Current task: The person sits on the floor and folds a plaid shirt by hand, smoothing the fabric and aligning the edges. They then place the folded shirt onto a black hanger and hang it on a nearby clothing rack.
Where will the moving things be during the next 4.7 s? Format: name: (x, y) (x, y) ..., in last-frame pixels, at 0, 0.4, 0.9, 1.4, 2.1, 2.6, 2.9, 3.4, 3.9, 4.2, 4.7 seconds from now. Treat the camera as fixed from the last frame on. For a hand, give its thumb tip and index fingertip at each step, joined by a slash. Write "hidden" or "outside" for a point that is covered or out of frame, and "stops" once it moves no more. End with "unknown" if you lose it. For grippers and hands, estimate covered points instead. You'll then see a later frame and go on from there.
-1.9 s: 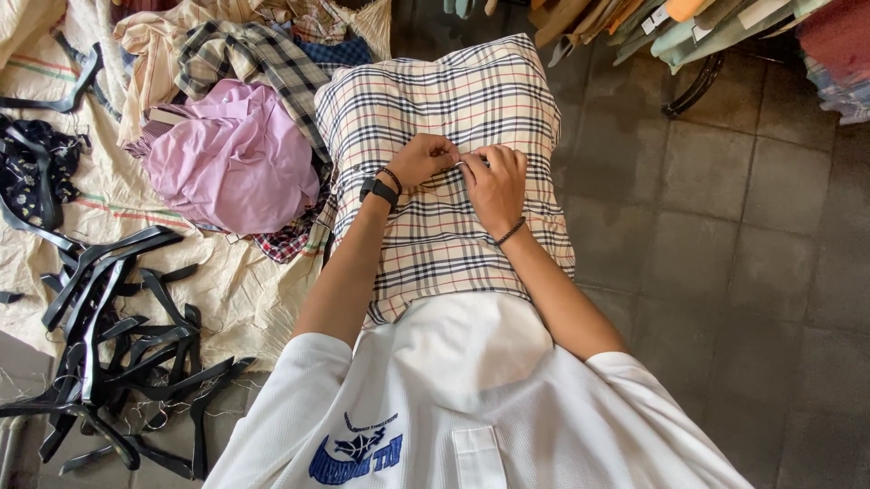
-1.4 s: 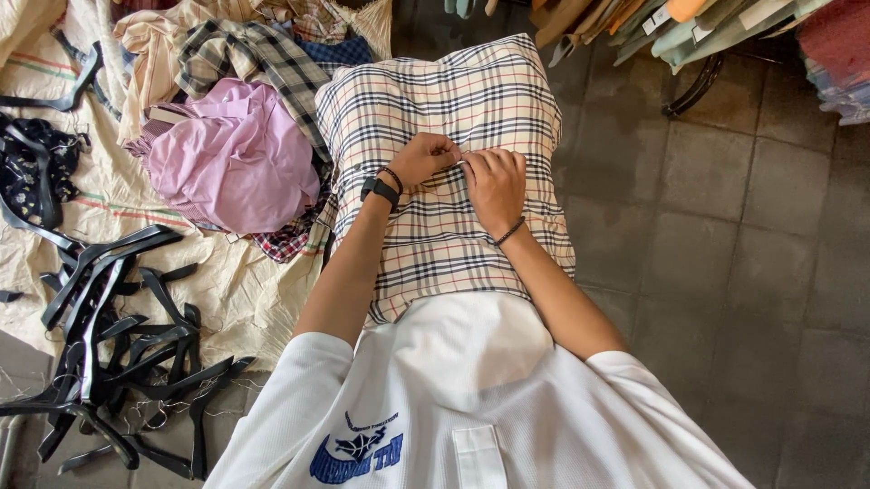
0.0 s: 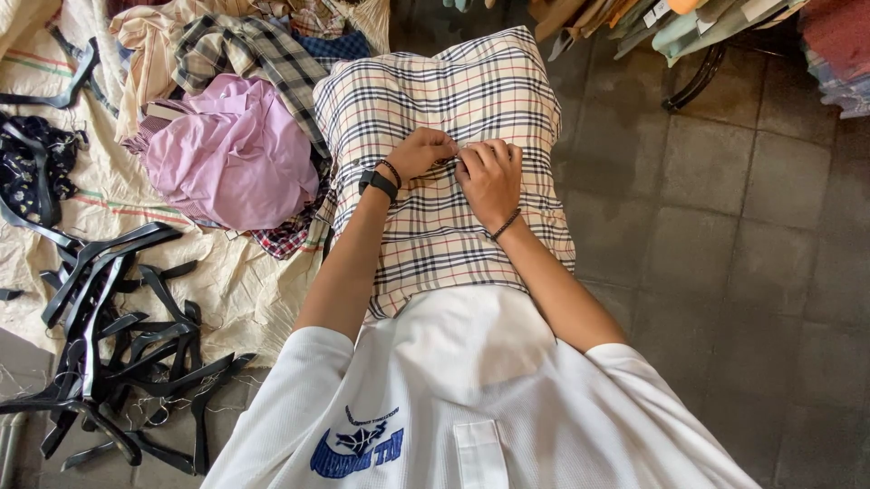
beige plaid shirt: (442, 173) (442, 173) (442, 174) (443, 167) (421, 176) (449, 186) (443, 178) (440, 173) (441, 166) stops
left hand: (451, 144)/(450, 160) (451, 147)/(443, 164) (423, 128)/(424, 130) (333, 228)/(329, 211) (267, 224)/(247, 237) (289, 206)/(274, 202) (465, 186)/(464, 155) (464, 157)/(467, 158) (477, 152)/(479, 151) (476, 155)/(481, 154) (476, 155)/(479, 159)
right hand: (458, 156)/(460, 153) (456, 162)/(460, 164) (485, 163)/(487, 155) (553, 162)/(543, 166) (571, 163)/(567, 154) (614, 143)/(612, 137) (611, 132)/(614, 122) (491, 181)/(492, 171) (484, 170)/(489, 164) stops

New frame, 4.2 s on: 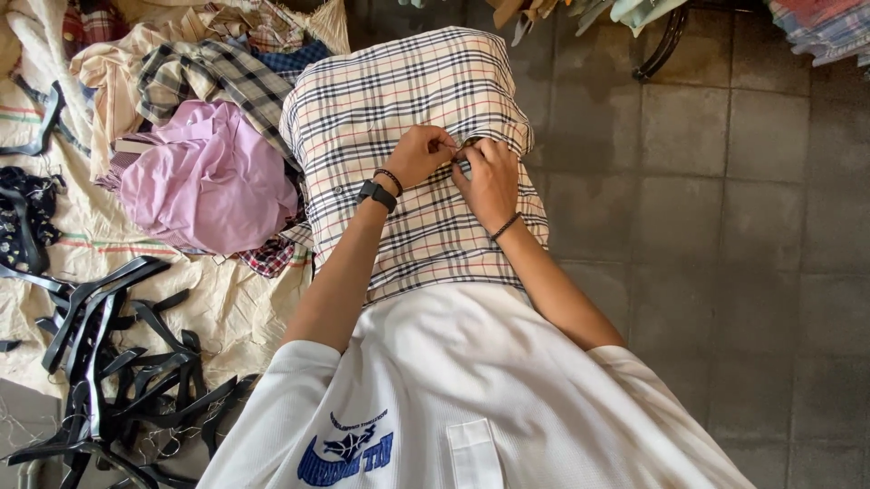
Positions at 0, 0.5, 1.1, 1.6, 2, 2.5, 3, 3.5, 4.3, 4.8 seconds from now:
left hand: (449, 151)/(453, 150) (449, 151)/(453, 154) (446, 160)/(452, 159) (450, 159)/(455, 155) (452, 166)/(455, 156) (453, 167)/(456, 156) (454, 168)/(456, 154) (451, 173)/(451, 159) (509, 115)/(513, 109) (500, 104)/(502, 101)
right hand: (457, 166)/(462, 159) (455, 163)/(460, 156) (454, 161)/(461, 150) (456, 158)/(459, 153) (462, 157)/(462, 157) (464, 159)/(461, 150) (461, 157)/(463, 150) (465, 160)/(469, 154) (527, 167)/(523, 159) (510, 132)/(518, 111)

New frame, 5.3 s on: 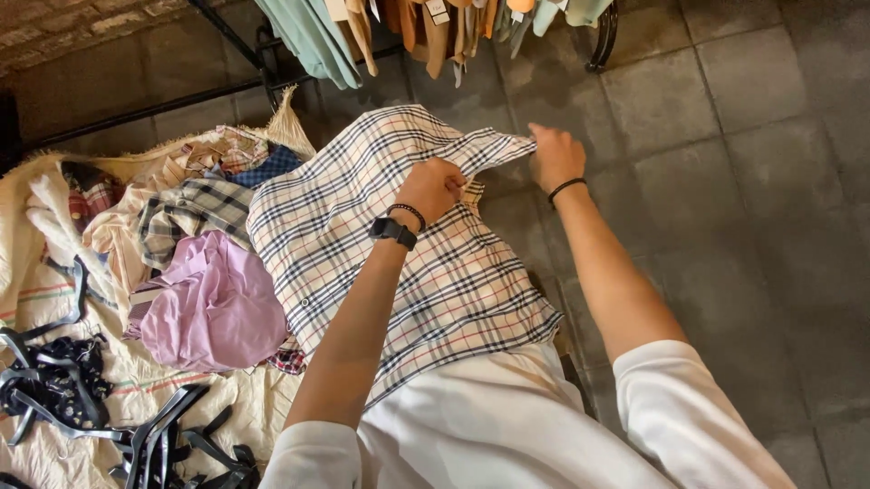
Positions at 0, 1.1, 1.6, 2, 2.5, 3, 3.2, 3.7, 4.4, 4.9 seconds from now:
left hand: (453, 189)/(464, 182) (453, 187)/(453, 176) (454, 184)/(456, 175) (455, 185)/(458, 174) (448, 176)/(451, 173) (450, 186)/(452, 173) (452, 187)/(454, 175) (455, 193)/(457, 183) (453, 219)/(448, 196) (377, 276)/(353, 245)
right hand: (540, 155)/(530, 139) (486, 192)/(495, 192) (464, 202)/(465, 195) (463, 197)/(462, 189) (456, 200)/(449, 195) (458, 197)/(451, 186) (459, 196)/(457, 191) (460, 201)/(461, 198) (447, 192)/(444, 176) (413, 211)/(417, 174)

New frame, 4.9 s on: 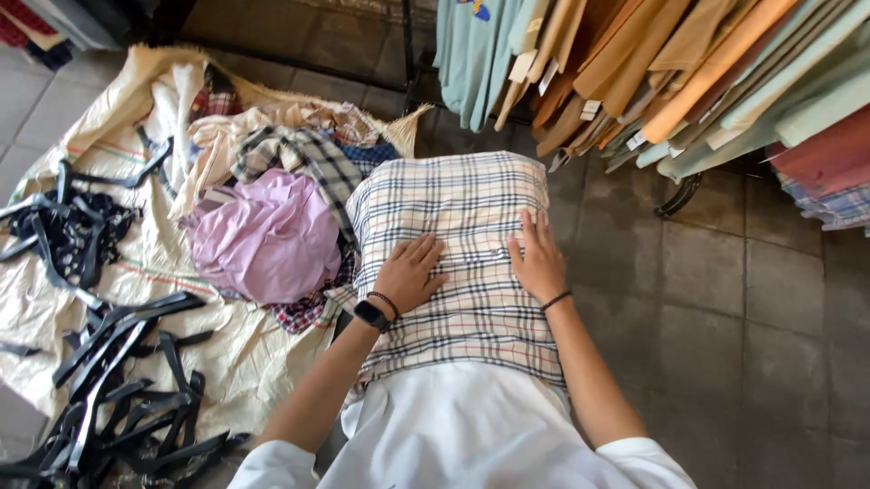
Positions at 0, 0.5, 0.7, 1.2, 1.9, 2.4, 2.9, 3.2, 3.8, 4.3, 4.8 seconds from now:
beige plaid shirt: (455, 261) (455, 259) (455, 260) (388, 210) (373, 112) (396, 66) (432, 18) (492, 33) (349, 95) (244, 158) (209, 170)
black hanger with metal hook: hidden hidden hidden (191, 128) outside outside outside outside outside (172, 97) (113, 93)
left hand: (452, 277)/(443, 241) (344, 260)/(346, 266) (332, 282)/(353, 292) (182, 172)/(188, 175) outside outside outside (164, 32)/(170, 20) outside (73, 20)/outside (84, 94)/(12, 59)
right hand: (508, 237)/(525, 209) (512, 233)/(536, 205) (512, 232)/(536, 204) (520, 226)/(536, 198) outside outside outside outside (389, 28)/outside (258, 98)/(251, 69) (191, 94)/(185, 64)

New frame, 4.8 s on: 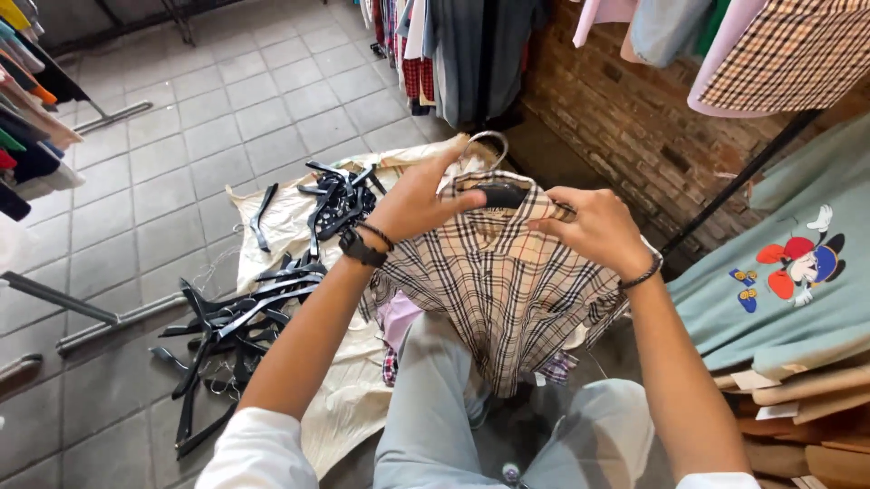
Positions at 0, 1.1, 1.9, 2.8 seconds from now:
beige plaid shirt: (496, 278) (524, 215) (538, 232) (633, 246)
black hanger with metal hook: (495, 196) (491, 101) (535, 109) (805, 121)
left hand: (490, 199)/(470, 146) (477, 123)/(448, 122) (518, 126)/(481, 112) (452, 182)/(473, 172)
right hand: (533, 226)/(544, 202) (698, 217)/(720, 191) (776, 233)/(767, 205) (815, 143)/(841, 112)

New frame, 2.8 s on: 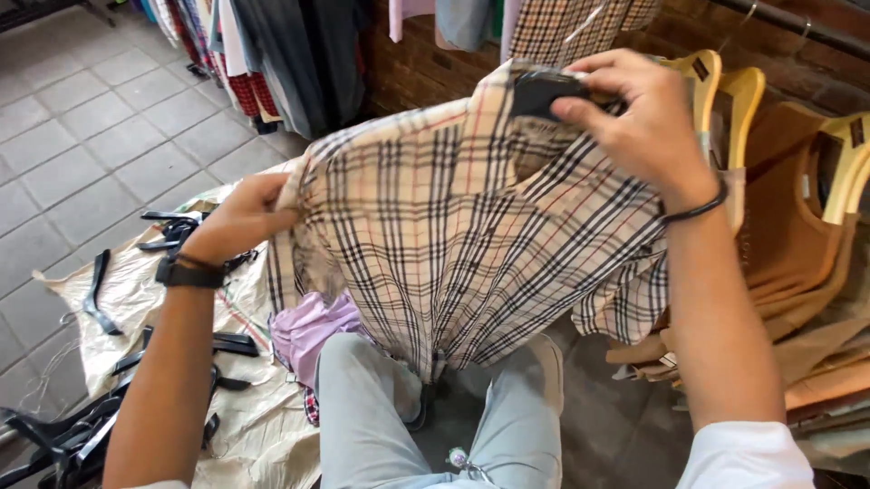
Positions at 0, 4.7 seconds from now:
beige plaid shirt: (469, 231) outside
left hand: (290, 220)/(311, 203) outside

